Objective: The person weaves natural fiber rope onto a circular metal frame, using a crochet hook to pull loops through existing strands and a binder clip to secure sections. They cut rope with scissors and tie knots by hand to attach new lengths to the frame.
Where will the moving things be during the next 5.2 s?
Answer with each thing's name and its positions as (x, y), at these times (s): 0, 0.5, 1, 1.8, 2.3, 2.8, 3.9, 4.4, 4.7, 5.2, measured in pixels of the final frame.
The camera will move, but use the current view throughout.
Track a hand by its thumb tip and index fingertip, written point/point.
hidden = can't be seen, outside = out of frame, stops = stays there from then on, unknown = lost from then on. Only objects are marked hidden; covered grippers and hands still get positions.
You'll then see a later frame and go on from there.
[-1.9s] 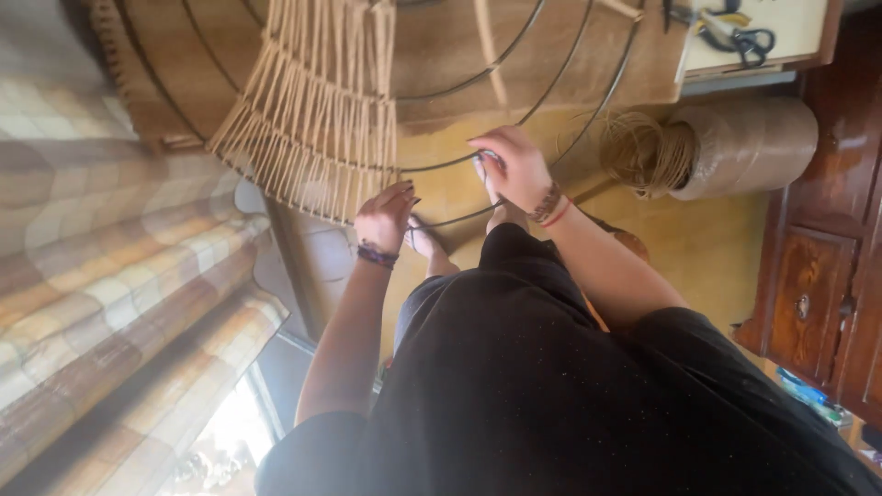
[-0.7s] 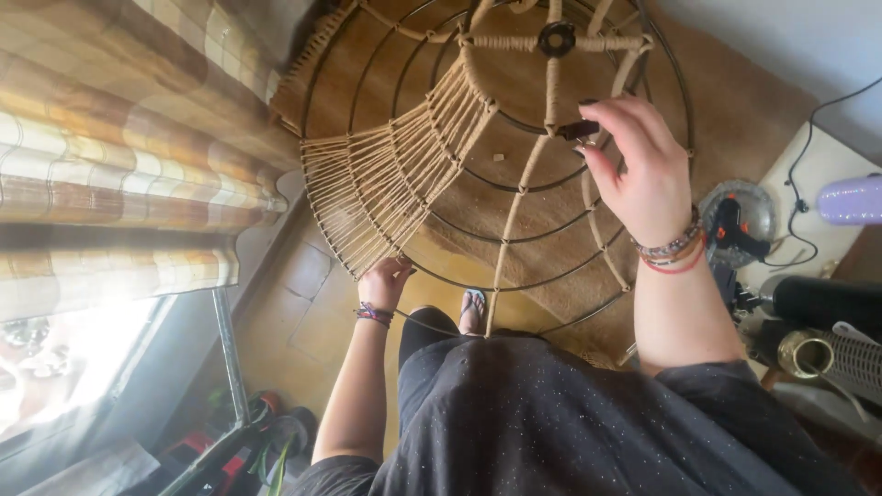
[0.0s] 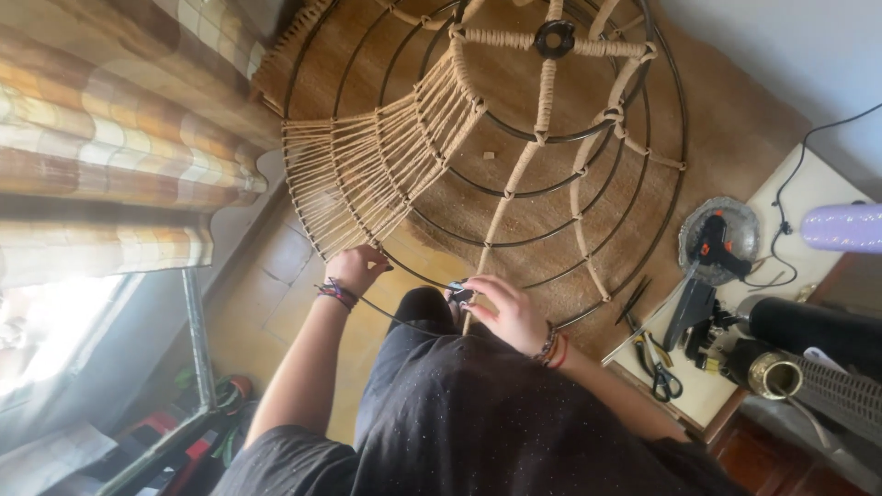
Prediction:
black binder clip: (459, 292) (440, 305) (401, 264) (381, 259) (381, 261) (381, 293) (339, 288) stops
left hand: (385, 265)/(385, 262) (384, 270)/(384, 266) (370, 274)/(374, 273) (361, 283)/(369, 278) (344, 285)/(346, 286) (337, 274)/(344, 274) (333, 274)/(332, 269) (332, 272)/(331, 267) (340, 284)/(346, 286) (458, 348)/(463, 355)
right hand: (472, 302)/(468, 285) (445, 311)/(449, 293) (419, 263)/(420, 249) (396, 250)/(396, 245) (396, 248)/(400, 245) (395, 289)/(401, 284) (341, 289)/(346, 285) (335, 286)/(345, 288) (348, 327)/(350, 316) (575, 381)/(576, 373)

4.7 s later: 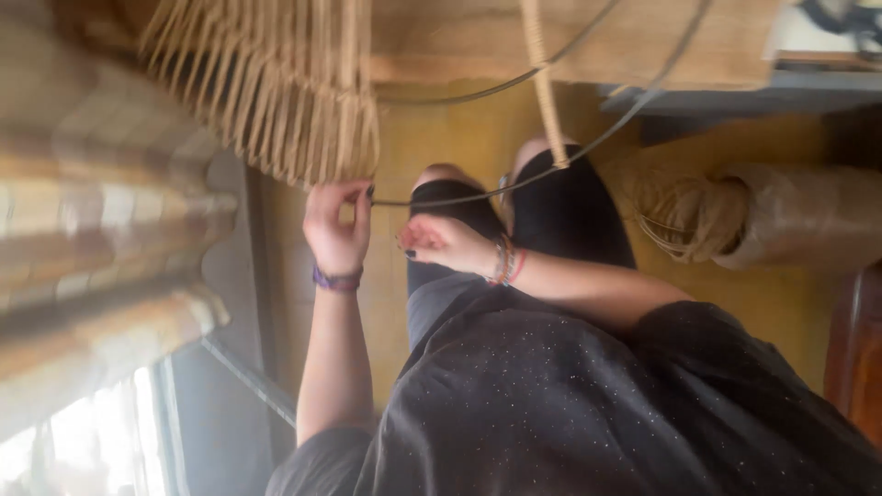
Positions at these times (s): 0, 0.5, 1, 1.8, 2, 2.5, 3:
black-handled scissors: (841, 19) (841, 19) (850, 26) (533, 166) (497, 171) (441, 151) (417, 139)
short piece of tan rope: hidden (435, 117) (435, 117) (435, 117) (423, 64) (432, 60) (445, 64)
left hand: (359, 189)/(367, 183) (581, 139)/(595, 140) (690, 121)/(707, 122) (405, 121)/(408, 97) (381, 84)/(388, 95) (391, 77)/(393, 87) (397, 81)/(401, 87)
right hand: (412, 250)/(404, 236) (771, 84)/(769, 67) (864, 47)/(874, 7) (556, 190)/(541, 160) (505, 203)/(500, 183) (445, 177)/(446, 170) (408, 153)/(435, 163)

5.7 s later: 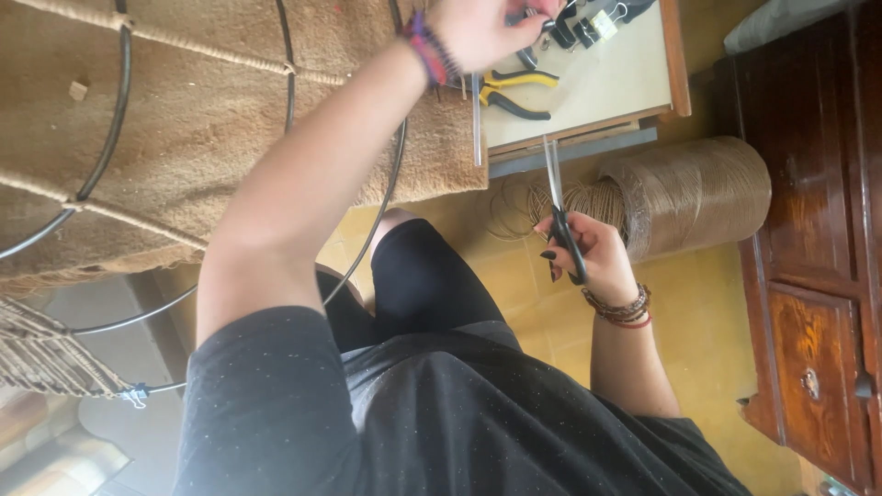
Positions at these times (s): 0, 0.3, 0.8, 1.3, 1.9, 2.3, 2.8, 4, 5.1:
black-handled scissors: (561, 220) (520, 276) (346, 433) outside (265, 486) (277, 461) (376, 196) (248, 328) (248, 328)
short piece of tan rope: hidden (431, 194) (303, 396) (276, 431) (278, 427) (278, 412) (305, 379) (303, 401) (314, 396)
right hand: (549, 252)/(539, 232) (522, 304)/(509, 276) (405, 447)/(390, 402) (326, 494)/(320, 445) (321, 482)/(317, 434) (334, 455)/(324, 424) (396, 195)/(399, 183) (319, 390)/(322, 387) (316, 391)/(323, 387)

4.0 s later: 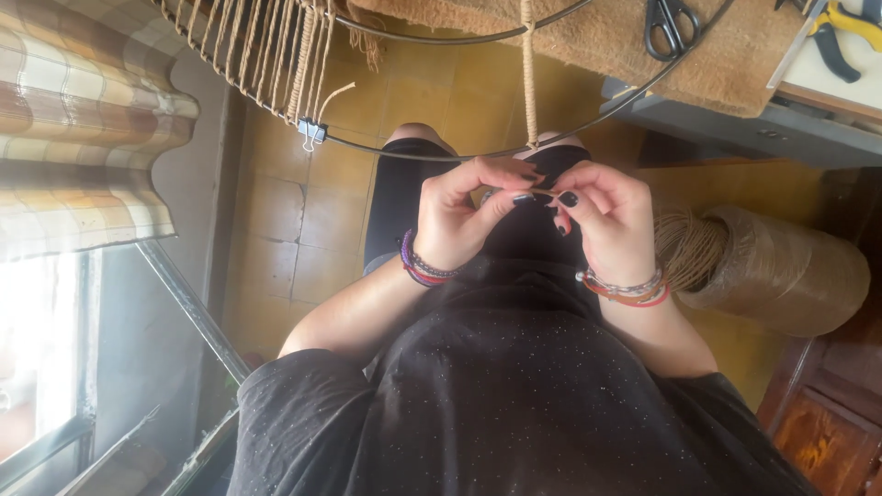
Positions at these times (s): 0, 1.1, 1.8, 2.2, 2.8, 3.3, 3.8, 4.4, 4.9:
left hand: (531, 193)/(531, 185) (522, 186)/(510, 230) (539, 198)/(530, 190) (532, 191)/(532, 194) (527, 200)/(528, 205) (528, 193)/(534, 232) (527, 194)/(537, 216) (525, 193)/(538, 224) (531, 199)/(532, 196)
right hand: (564, 189)/(555, 193) (554, 191)/(552, 195) (547, 180)/(548, 180) (546, 180)/(545, 182) (554, 175)/(554, 180) (562, 179)/(557, 187) (551, 177)/(549, 189) (562, 181)/(549, 184) (547, 186)/(549, 186)

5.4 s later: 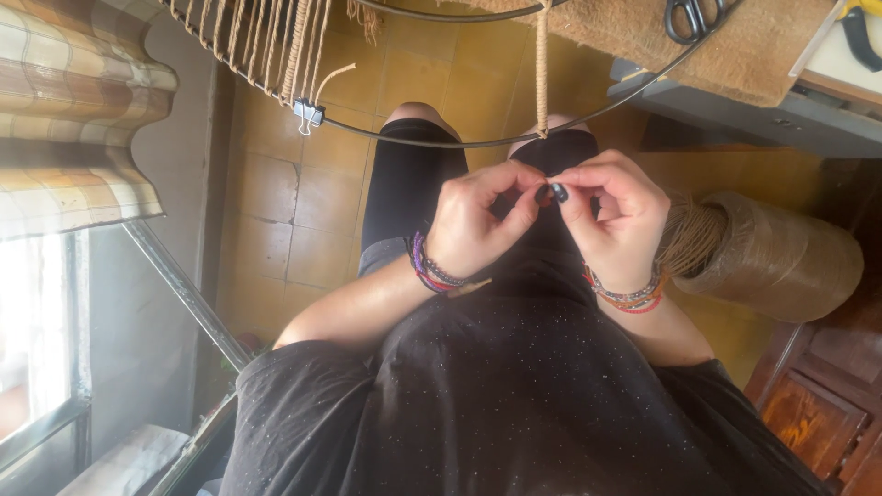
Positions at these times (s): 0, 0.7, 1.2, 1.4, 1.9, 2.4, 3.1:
short piece of tan rope: (471, 287) (512, 247) (543, 216) (578, 239) (590, 268) (574, 201) (578, 209)
left hand: (539, 188)/(547, 181) (485, 254)/(491, 250) (525, 214)/(530, 201) (563, 235)/(568, 224) (582, 268)/(589, 267) (559, 208)/(565, 200) (568, 208)/(579, 206)
right hand: (556, 173)/(554, 172) (547, 188)/(544, 186) (557, 215)/(552, 204) (580, 220)/(575, 210) (590, 264)/(586, 261) (615, 171)/(606, 167) (590, 186)/(572, 198)

